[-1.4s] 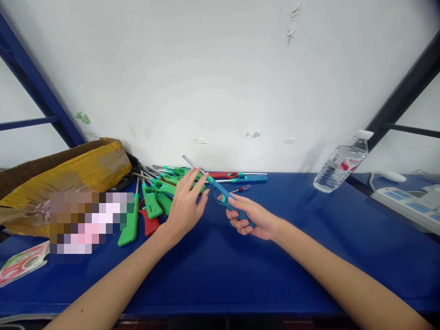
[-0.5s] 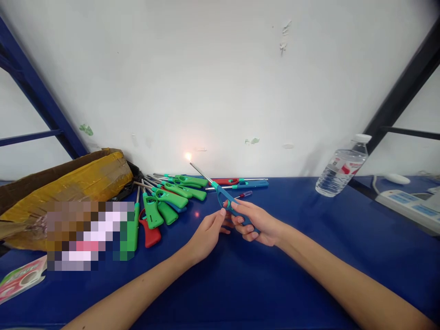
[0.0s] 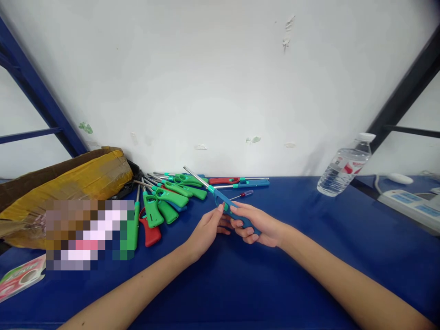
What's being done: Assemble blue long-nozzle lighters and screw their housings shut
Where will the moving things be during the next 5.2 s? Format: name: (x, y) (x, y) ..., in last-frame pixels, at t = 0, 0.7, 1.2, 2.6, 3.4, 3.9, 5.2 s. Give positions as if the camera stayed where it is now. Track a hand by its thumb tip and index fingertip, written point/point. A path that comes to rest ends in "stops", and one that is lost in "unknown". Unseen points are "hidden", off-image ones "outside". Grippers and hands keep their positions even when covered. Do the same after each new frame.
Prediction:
blue long-nozzle lighter: (220, 197) (218, 200) (218, 199) (219, 198) (217, 198) (209, 199) (214, 204)
left hand: (226, 203)/(235, 215) (227, 205)/(235, 218) (227, 205)/(235, 219) (221, 201)/(236, 215) (225, 203)/(229, 198) (222, 203)/(218, 198) (222, 203)/(226, 206)
right hand: (228, 208)/(230, 211) (227, 207)/(230, 214) (225, 207)/(230, 216) (227, 205)/(229, 216) (236, 202)/(223, 209) (233, 207)/(224, 212) (225, 211)/(219, 215)

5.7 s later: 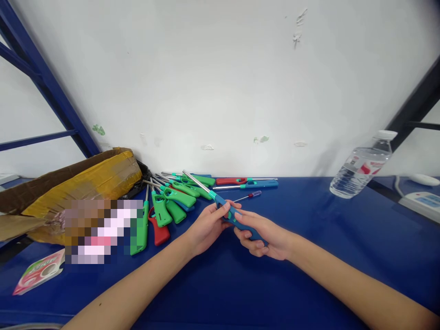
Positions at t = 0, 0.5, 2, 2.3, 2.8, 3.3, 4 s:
left hand: (232, 203)/(236, 206) (229, 200)/(233, 203) (229, 204)/(227, 201) (232, 205)/(229, 202) (225, 198)/(229, 200) (229, 202)/(238, 203) (228, 200)/(237, 203)
right hand: (233, 213)/(225, 212) (234, 210)/(225, 208) (240, 214)/(242, 213) (238, 213)/(242, 212) (240, 220)/(230, 204) (237, 222)/(223, 204) (231, 221)/(226, 218)

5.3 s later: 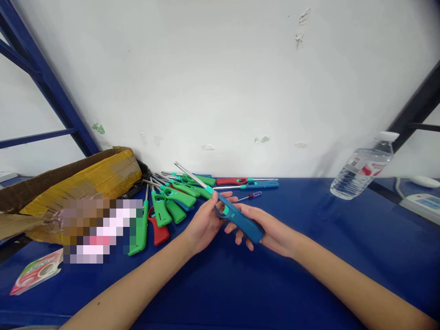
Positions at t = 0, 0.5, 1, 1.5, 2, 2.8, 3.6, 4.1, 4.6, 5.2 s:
blue long-nozzle lighter: (220, 201) (217, 198) (212, 194) (168, 185) (166, 191) (165, 196) (159, 194) stops
blue long-nozzle lighter: (252, 185) (252, 185) (252, 185) (252, 185) (252, 185) (252, 185) (255, 187) (255, 191) (255, 196) (269, 179)
small red-handled screwdriver: (250, 196) (250, 196) (250, 196) (250, 196) (250, 196) (257, 197) (283, 190) stops
left hand: (218, 189)/(231, 194) (222, 192)/(228, 199) (217, 187)/(218, 189) (166, 179)/(166, 184) (163, 187)/(159, 181) (170, 182)/(160, 180) (233, 224)/(235, 218) (237, 230)/(238, 225) (234, 225)/(237, 222) (233, 221)/(239, 222)
right hand: (238, 207)/(225, 210) (239, 216)/(237, 197) (237, 221)/(230, 200) (238, 221)/(230, 206) (238, 225)/(231, 214) (257, 198)/(259, 193) (253, 198)/(253, 183) (257, 195)/(257, 189) (256, 197)/(254, 196) (267, 181)/(266, 178)

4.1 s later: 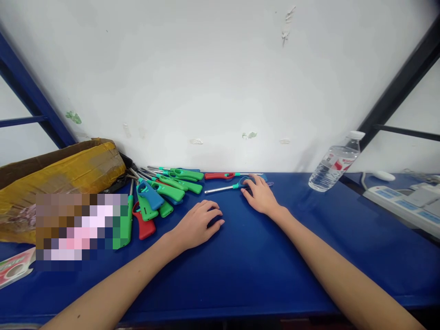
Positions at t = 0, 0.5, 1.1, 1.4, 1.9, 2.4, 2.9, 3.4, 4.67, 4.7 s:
blue long-nozzle lighter: (241, 185) (240, 189) (252, 173) (256, 178) (244, 185) (229, 208) (223, 213) stops
small red-handled screwdriver: (268, 184) (268, 184) (268, 184) (268, 184) (268, 184) (268, 184) (268, 184) (288, 209) (265, 203) (264, 199)
left hand: (222, 222)/(223, 217) (220, 217)/(223, 215) (218, 214)/(224, 214) (219, 216)/(224, 216) (218, 213)/(226, 209) (223, 221)/(225, 205) (223, 221)/(223, 206) (224, 223)/(224, 210) (222, 219)/(223, 209) (222, 219)/(223, 209)
right hand: (242, 189)/(243, 183) (242, 191)/(240, 190) (251, 175)/(250, 172) (256, 171)/(252, 176) (242, 180)/(244, 188) (226, 203)/(233, 213) (236, 205)/(229, 201) (286, 210)/(284, 202) (268, 205)/(267, 202) (267, 203)/(267, 200)

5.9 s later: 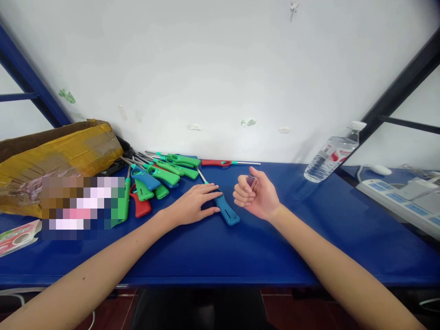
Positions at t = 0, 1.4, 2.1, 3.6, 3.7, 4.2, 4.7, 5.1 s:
blue long-nozzle lighter: (216, 195) (197, 189) stops
small red-handled screwdriver: (250, 185) (241, 177) (231, 170) (239, 171) (238, 174) (236, 171) (239, 176) (238, 172)
left hand: (219, 211)/(224, 195) (209, 195)/(212, 184) (210, 194)/(215, 185) stops
right hand: (248, 167)/(252, 193) (254, 162)/(241, 169) (244, 151)/(237, 167) (252, 149)/(249, 161) (251, 148)/(250, 166) (244, 154)/(242, 162) (255, 150)/(257, 170) (249, 154)/(245, 163)

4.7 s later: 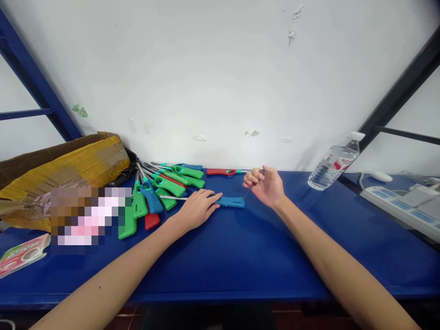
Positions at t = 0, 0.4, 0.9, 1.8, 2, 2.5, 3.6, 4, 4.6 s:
right hand: (262, 161)/(265, 180) (257, 164)/(253, 173) (262, 160)/(256, 176) (253, 166)/(250, 172) (255, 163)/(250, 173) (256, 166)/(253, 173) (254, 167)/(252, 180) (259, 161)/(255, 175) (255, 165)/(255, 174)

